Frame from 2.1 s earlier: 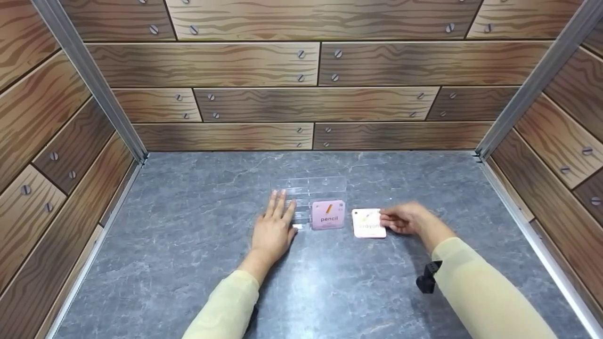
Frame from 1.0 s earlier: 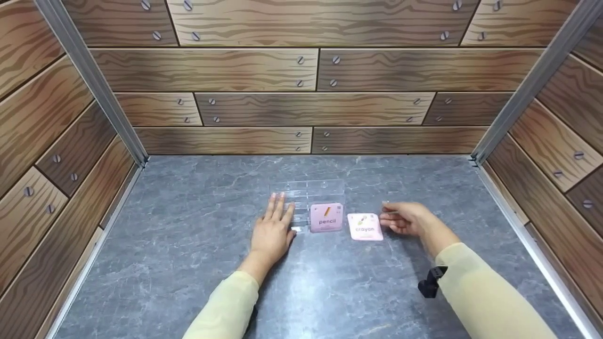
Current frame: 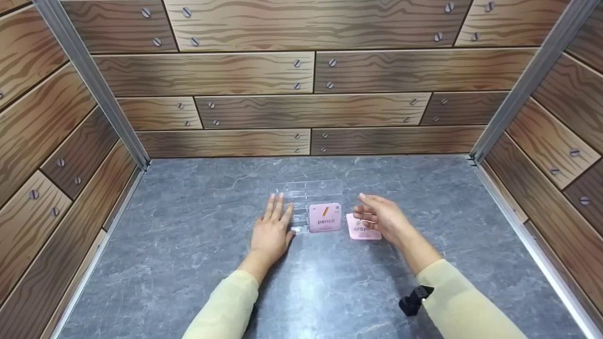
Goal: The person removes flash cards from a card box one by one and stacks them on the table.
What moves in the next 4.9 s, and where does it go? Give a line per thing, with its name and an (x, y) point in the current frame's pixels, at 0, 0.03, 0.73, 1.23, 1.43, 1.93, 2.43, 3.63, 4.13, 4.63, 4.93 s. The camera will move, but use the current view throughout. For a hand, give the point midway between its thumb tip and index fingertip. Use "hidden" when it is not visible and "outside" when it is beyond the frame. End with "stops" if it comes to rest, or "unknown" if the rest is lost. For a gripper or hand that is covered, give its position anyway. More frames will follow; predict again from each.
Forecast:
right hand: (367, 202) (365, 202) (353, 209) (349, 211) stops

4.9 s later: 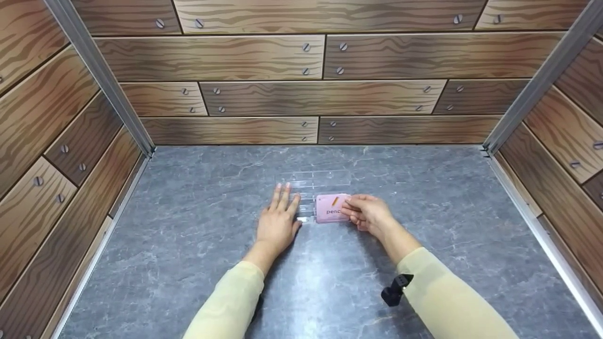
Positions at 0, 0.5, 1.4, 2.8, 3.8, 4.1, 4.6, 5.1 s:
pink pencil flash card: (334, 207) (335, 207) (336, 205) (337, 198) (345, 192) (351, 189) (361, 187) (376, 190)
right hand: (355, 203) (356, 202) (359, 200) (361, 195) (370, 189) (376, 187) (384, 185) (400, 187)

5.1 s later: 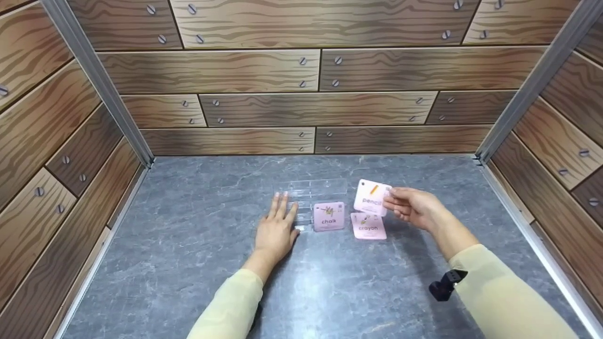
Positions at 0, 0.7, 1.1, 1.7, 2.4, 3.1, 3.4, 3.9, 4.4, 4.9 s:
pink pencil flash card: (372, 198) (378, 210) (375, 215) (373, 220) (370, 222) (368, 223) (368, 223) (368, 223) (367, 223) (367, 228)
right hand: (395, 195) (398, 207) (396, 212) (393, 216) (389, 218) (386, 219) (386, 219) (387, 219) (387, 217) (391, 215)

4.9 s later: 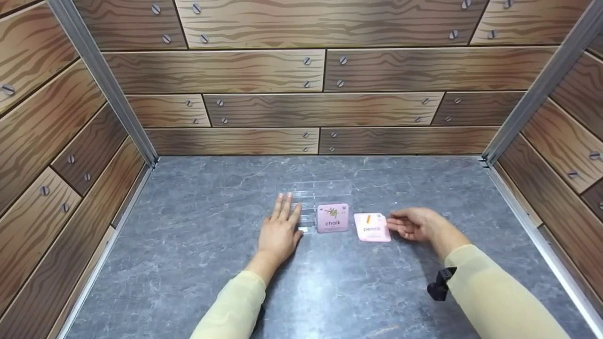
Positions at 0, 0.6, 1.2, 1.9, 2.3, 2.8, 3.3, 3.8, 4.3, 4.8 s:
right hand: (396, 217) (395, 213) (378, 207) (358, 210) (355, 211) stops

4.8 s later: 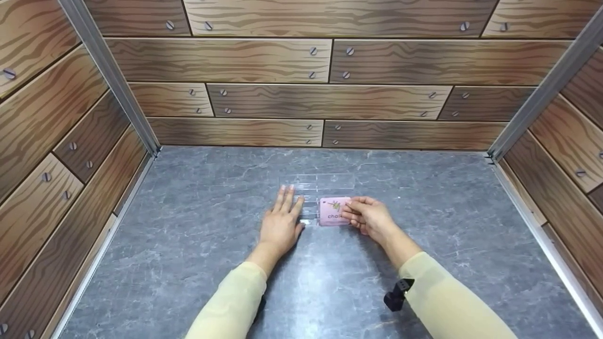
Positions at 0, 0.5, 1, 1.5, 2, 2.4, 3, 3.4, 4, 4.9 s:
pink chalk flash card: (335, 211) (335, 212) (335, 211) (336, 211) (338, 210) (339, 209) (341, 205) (342, 201) (347, 198) (369, 195)
right hand: (356, 206) (355, 206) (356, 205) (357, 205) (359, 204) (361, 203) (363, 200) (365, 198) (370, 194) (393, 189)

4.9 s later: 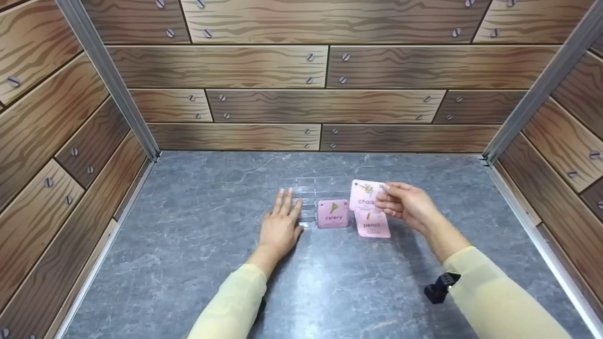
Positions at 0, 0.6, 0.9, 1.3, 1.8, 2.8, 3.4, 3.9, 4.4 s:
pink chalk flash card: (367, 197) (381, 201) (384, 204) (384, 209) (381, 216) (376, 220) stops
right hand: (390, 191) (402, 195) (406, 198) (404, 203) (400, 209) (393, 213) (393, 214) (390, 215) (387, 215)

